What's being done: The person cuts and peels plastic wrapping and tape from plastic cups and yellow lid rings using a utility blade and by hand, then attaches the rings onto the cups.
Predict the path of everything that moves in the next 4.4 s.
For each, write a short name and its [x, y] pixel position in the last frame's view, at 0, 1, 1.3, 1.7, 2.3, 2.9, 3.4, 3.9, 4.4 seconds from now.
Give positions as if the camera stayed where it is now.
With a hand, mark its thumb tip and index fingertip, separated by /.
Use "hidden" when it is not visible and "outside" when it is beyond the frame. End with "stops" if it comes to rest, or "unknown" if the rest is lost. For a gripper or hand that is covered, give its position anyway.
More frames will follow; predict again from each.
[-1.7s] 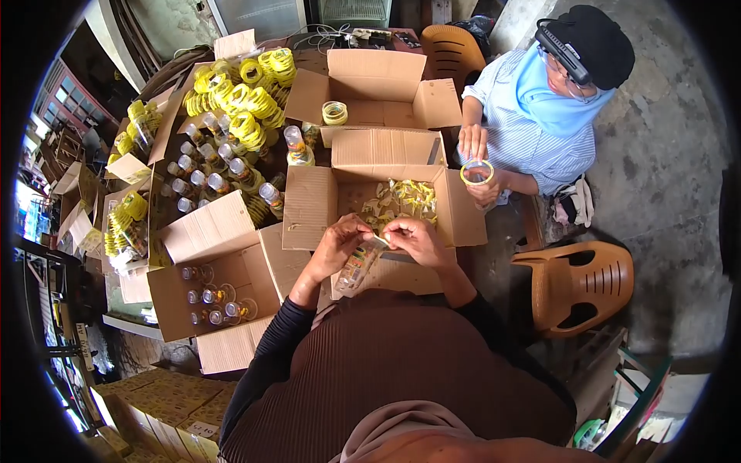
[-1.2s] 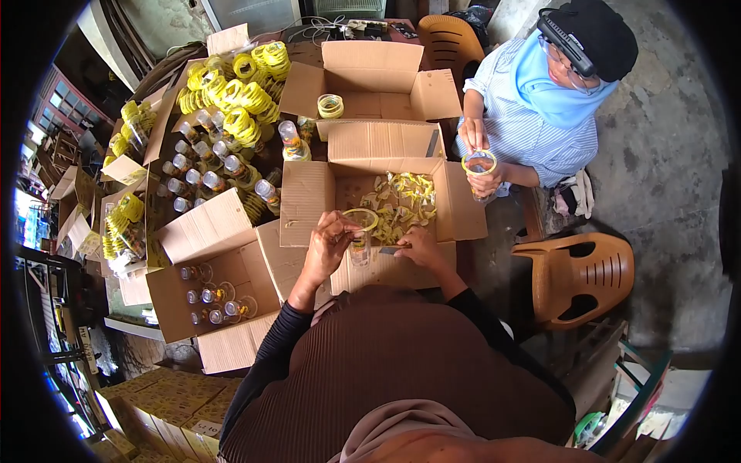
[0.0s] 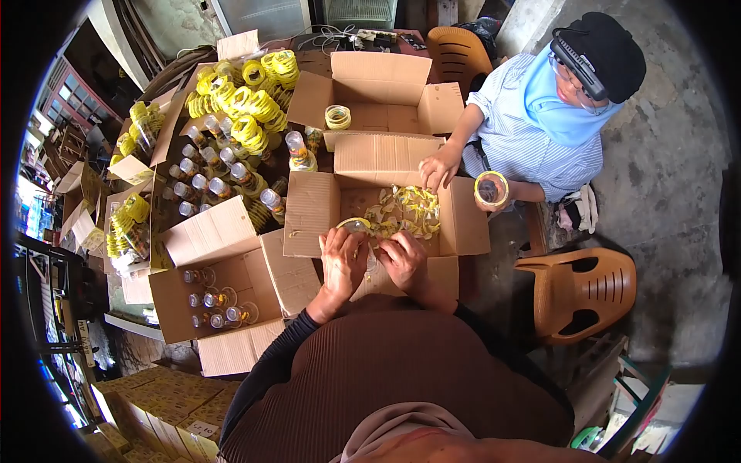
clear plastic cup with trimmed yellow rim: [358, 236] [365, 243] [363, 240] [364, 235] [362, 233] [365, 234] stops
metal utility blade: [377, 242] [381, 243] [382, 243] [391, 237] [391, 232] [391, 233] [386, 227] [390, 239] [389, 239]
right hand: [380, 247]/[378, 236] [386, 237]/[387, 229] [389, 242]/[387, 237] [395, 235]/[398, 233] [395, 234]/[397, 227] [393, 237]/[399, 234] [389, 238]/[393, 229] [393, 234]/[397, 233] [392, 236]/[395, 238]

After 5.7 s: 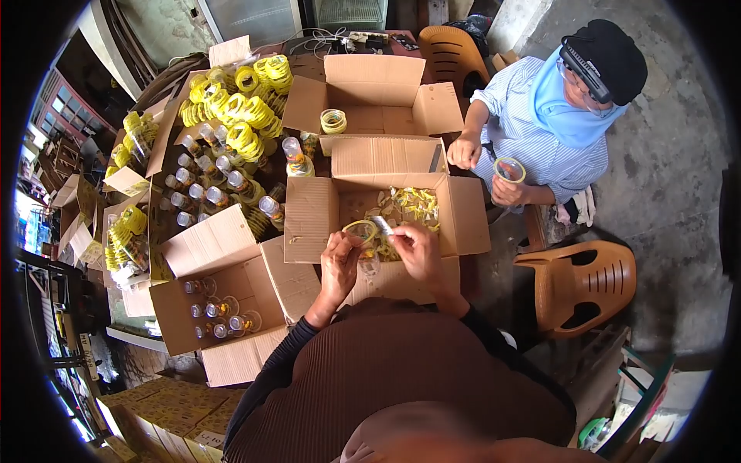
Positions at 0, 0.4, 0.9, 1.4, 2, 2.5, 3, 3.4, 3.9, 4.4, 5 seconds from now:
clear plastic cup with trimmed yellow rim: [364, 244] [359, 241] [359, 236] [365, 244] [377, 270] [370, 268] [375, 268] [367, 262] [368, 260] [395, 280] [413, 294]
metal utility blade: [384, 228] [388, 224] [386, 217] [388, 227] [381, 226] [390, 223] [376, 219] [379, 225] [391, 265] [402, 269] [421, 266]
left hand: [361, 243]/[359, 240] [360, 244]/[360, 241] [362, 251]/[366, 244] [362, 249]/[364, 242] [361, 243]/[363, 244] [348, 238]/[355, 240] [357, 243]/[361, 243] [363, 243]/[347, 222] [376, 260]/[353, 237] [400, 274]/[375, 251] [411, 273]/[378, 262]
right hand: [390, 234]/[392, 231] [394, 231]/[397, 226] [385, 234]/[382, 227] [395, 232]/[397, 225] [389, 232]/[391, 227] [394, 228]/[396, 222] [388, 227]/[380, 218] [385, 235]/[383, 230] [382, 265]/[385, 255] [408, 274]/[409, 271] [426, 271]/[425, 266]

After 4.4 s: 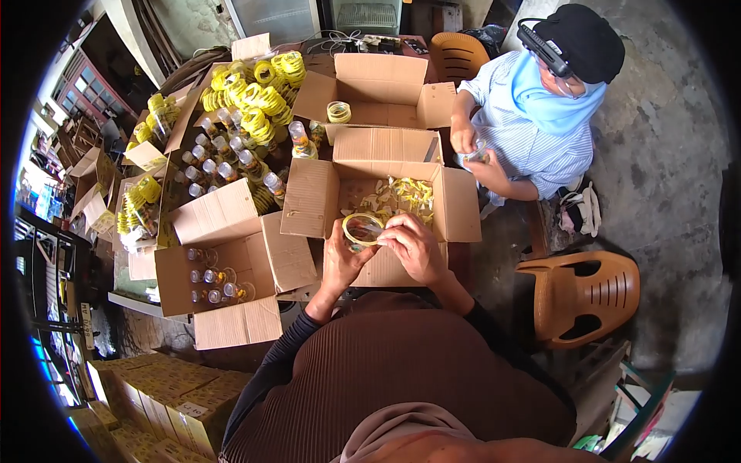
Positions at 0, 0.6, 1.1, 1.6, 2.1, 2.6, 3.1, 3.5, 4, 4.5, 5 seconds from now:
clear plastic cup with trimmed yellow rim: [362, 230] [377, 243] [374, 237] [356, 233] [243, 265] [245, 280] [258, 285] [250, 275] stops
metal utility blade: [377, 233] [398, 233] [404, 228] [393, 225] [388, 230] [382, 239] [391, 240] [381, 248] stops
left hand: [379, 242]/[358, 219] [389, 243]/[358, 228] [386, 235]/[350, 226] [373, 231]/[337, 215] [245, 250]/[238, 248] [252, 283]/[242, 274] [272, 284]/[256, 273] [264, 204]/[251, 194] [284, 184]/[279, 184] [281, 185]/[278, 181] [274, 178]/[271, 175]
right hand: [384, 239]/[385, 235] [401, 238]/[399, 232] [403, 231]/[412, 220] [396, 228]/[401, 211] [393, 233]/[395, 217] [386, 241]/[388, 226] [394, 243]/[399, 229] [388, 252]/[391, 242] [388, 257]/[387, 248] stops

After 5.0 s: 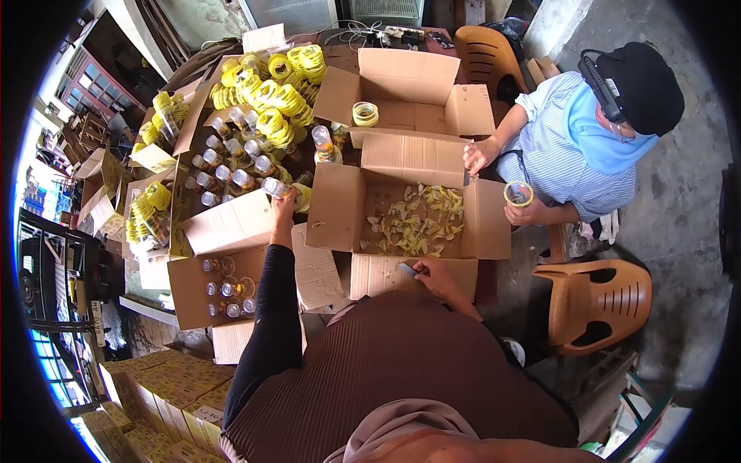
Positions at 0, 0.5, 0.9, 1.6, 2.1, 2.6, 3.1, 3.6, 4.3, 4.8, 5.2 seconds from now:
stack of yellow-rimmed plastic cups: [287, 193] [288, 196] [290, 197] [265, 182] [342, 215] [361, 234] [298, 205] [294, 184] [298, 198] stops
clear plastic cup with yellow rim: hidden hidden hidden hidden hidden hidden [415, 211] [423, 226] [422, 241] [415, 259] [431, 266]
left hand: [295, 187]/[291, 183] [297, 189]/[293, 186] [300, 192]/[295, 189] [262, 181]/[257, 174] [326, 215]/[338, 200] [344, 227]/[363, 218] [283, 211]/[293, 198] [304, 181]/[283, 169] [307, 193]/[289, 167] [419, 270]/[418, 235] [439, 280]/[422, 248]
right hand: [416, 275]/[416, 266] [416, 275]/[416, 266] [416, 275]/[415, 265] [418, 267]/[418, 260] [399, 229]/[407, 200] [400, 246]/[408, 213] [428, 230]/[442, 203] [428, 244]/[447, 218] [427, 258]/[448, 231] [419, 265]/[430, 238] [438, 255]/[444, 246]

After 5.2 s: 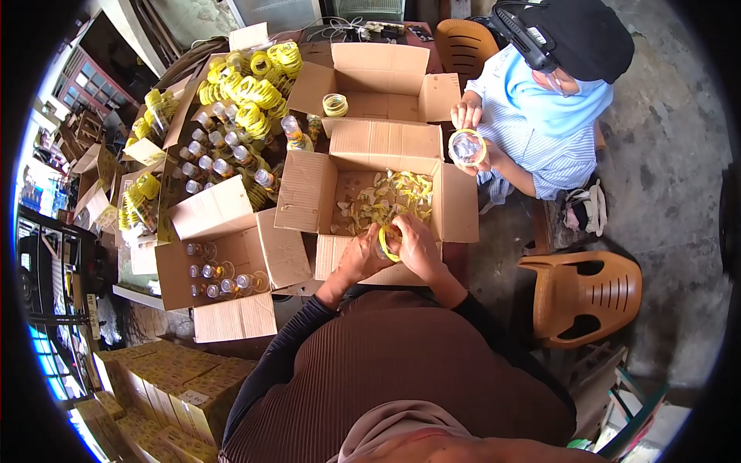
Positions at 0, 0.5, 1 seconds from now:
left hand: [396, 257]/[378, 226] [395, 257]/[382, 232] [394, 235]/[381, 216]
right hand: [391, 232]/[396, 223] [391, 235]/[394, 227] [392, 215]/[392, 210]

